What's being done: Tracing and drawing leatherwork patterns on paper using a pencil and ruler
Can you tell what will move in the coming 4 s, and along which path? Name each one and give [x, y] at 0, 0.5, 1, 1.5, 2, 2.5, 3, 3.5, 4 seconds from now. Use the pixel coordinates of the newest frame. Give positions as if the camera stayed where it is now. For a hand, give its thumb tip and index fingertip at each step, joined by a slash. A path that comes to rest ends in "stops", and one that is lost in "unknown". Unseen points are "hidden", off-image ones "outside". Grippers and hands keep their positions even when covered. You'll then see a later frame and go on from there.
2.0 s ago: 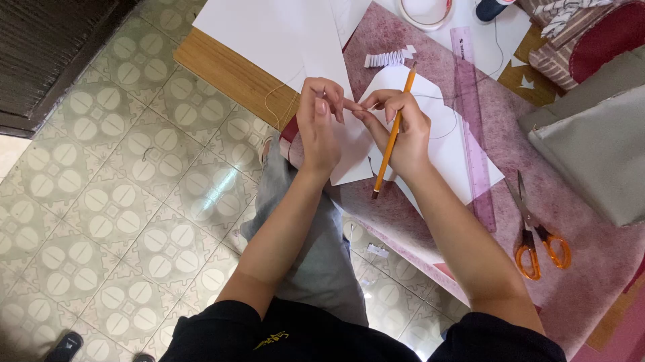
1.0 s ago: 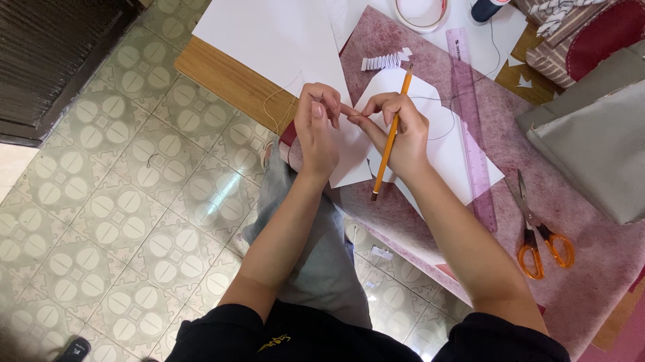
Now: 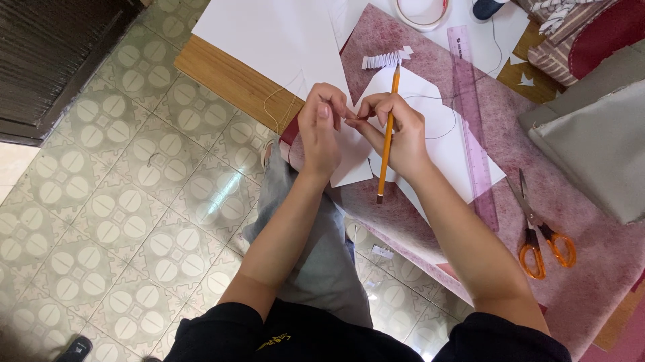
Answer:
left hand: [320, 102]/[340, 111] [321, 104]/[342, 112] [321, 105]/[342, 112] [318, 104]/[339, 112] [318, 104]/[340, 111] [319, 104]/[340, 112] [320, 102]/[340, 110] [327, 120]/[346, 117] [327, 133]/[350, 119]

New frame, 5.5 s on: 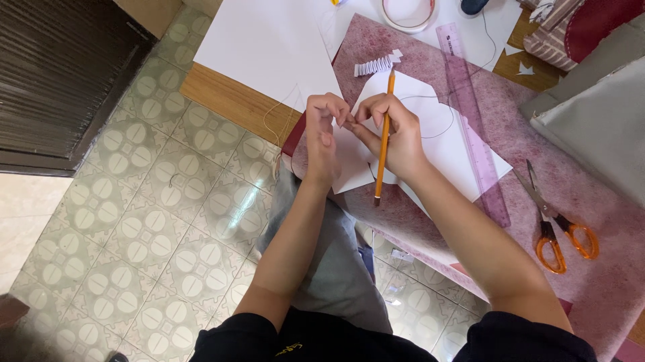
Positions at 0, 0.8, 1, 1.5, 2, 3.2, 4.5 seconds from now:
orange pencil: [385, 136] [387, 136] [389, 137] [381, 144] stops
left hand: [323, 139]/[335, 117] [320, 139]/[335, 113] [269, 103]/[311, 99] [289, 92]/[317, 103] [287, 93]/[322, 106] [299, 92]/[334, 111] [301, 92]/[338, 113]
right hand: [350, 123]/[374, 128] [354, 122]/[378, 130] [349, 127]/[378, 131] [340, 138]/[367, 136] [334, 148]/[361, 134] [342, 155]/[362, 132] [342, 157]/[362, 136]

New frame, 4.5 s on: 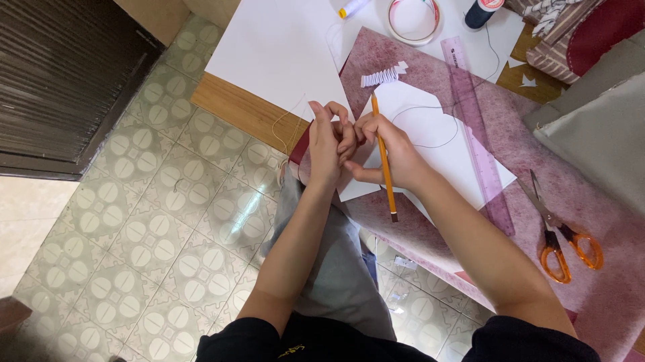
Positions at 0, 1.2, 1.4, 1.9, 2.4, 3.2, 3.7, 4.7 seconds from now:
orange pencil: [384, 156] [382, 156] [383, 156] [383, 154] [385, 154] [385, 154] [387, 154] [394, 144]
left hand: [310, 103]/[346, 123] [312, 103]/[347, 123] [313, 103]/[347, 124] [311, 102]/[344, 122] [313, 102]/[347, 123] [315, 102]/[349, 123] [324, 107]/[352, 127] [314, 106]/[336, 114]
right hand: [349, 165]/[368, 145] [350, 164]/[369, 146] [346, 166]/[368, 145] [346, 160]/[366, 144] [349, 160]/[368, 143] [351, 161]/[368, 142] [352, 156]/[369, 141] [359, 126]/[383, 137]

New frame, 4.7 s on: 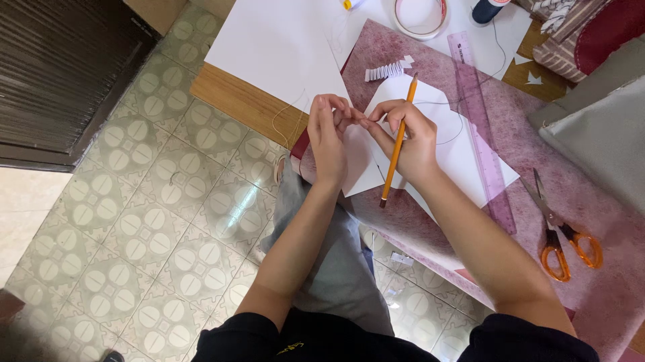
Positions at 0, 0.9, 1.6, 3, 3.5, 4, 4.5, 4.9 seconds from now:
orange pencil: [399, 140] [399, 141] [399, 141] [395, 145] [396, 146] [397, 148] [395, 151] [394, 158]
left hand: [318, 99]/[341, 108] [332, 105]/[348, 118] [332, 104]/[350, 119] [320, 110]/[349, 116] [316, 123]/[346, 119] [317, 124]/[344, 120] [309, 127]/[338, 123] [288, 107]/[332, 110]
right hand: [364, 121]/[388, 133] [365, 119]/[388, 132] [363, 121]/[385, 131] [360, 128]/[385, 138] [361, 127]/[387, 138] [362, 129]/[387, 141] [359, 131]/[383, 144] [361, 133]/[382, 153]

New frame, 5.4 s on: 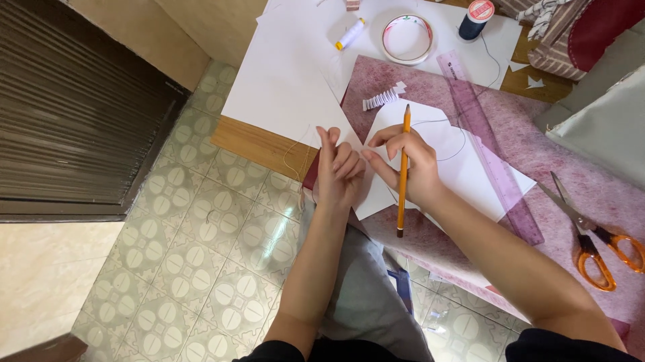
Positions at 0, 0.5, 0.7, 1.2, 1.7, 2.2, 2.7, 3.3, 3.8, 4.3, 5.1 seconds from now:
left hand: [316, 131]/[334, 142] [327, 128]/[341, 149] [330, 128]/[346, 151] [339, 135]/[360, 153] [340, 140]/[366, 153] [354, 139]/[369, 149] [328, 143]/[333, 144] [330, 153]/[330, 148] [324, 160]/[330, 154] [318, 164]/[330, 154] [309, 162]/[329, 151]
right hand: [367, 153]/[387, 160] [362, 159]/[378, 163] [362, 159]/[378, 162] [364, 159]/[380, 158] [368, 158]/[379, 159] [381, 145]/[383, 150] [364, 162]/[379, 161] [361, 162]/[384, 165] [364, 154]/[386, 171] stops

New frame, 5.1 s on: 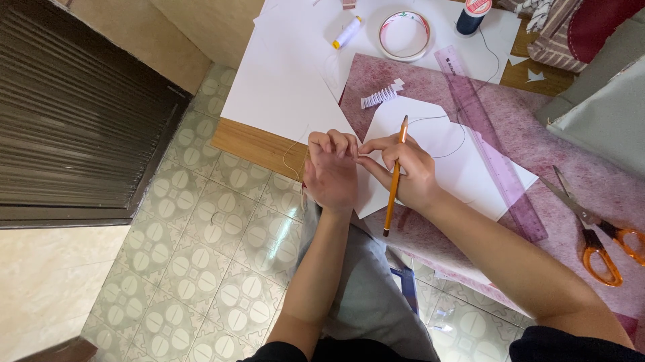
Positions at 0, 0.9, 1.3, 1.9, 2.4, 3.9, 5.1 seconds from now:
orange pencil: [396, 175] [395, 172] [395, 172] [392, 168] [398, 165] [404, 154] [399, 161]
left hand: [306, 163]/[326, 152] [312, 164]/[329, 150] [320, 165]/[331, 151] [333, 166]/[335, 153] [315, 155]/[322, 147] [309, 140]/[322, 141] [321, 143]/[330, 138]
right hand: [360, 156]/[384, 170] [361, 151]/[384, 168] [363, 152]/[383, 168] [366, 148]/[379, 163] [366, 141]/[381, 155] [373, 131]/[392, 143] [372, 136]/[388, 150]

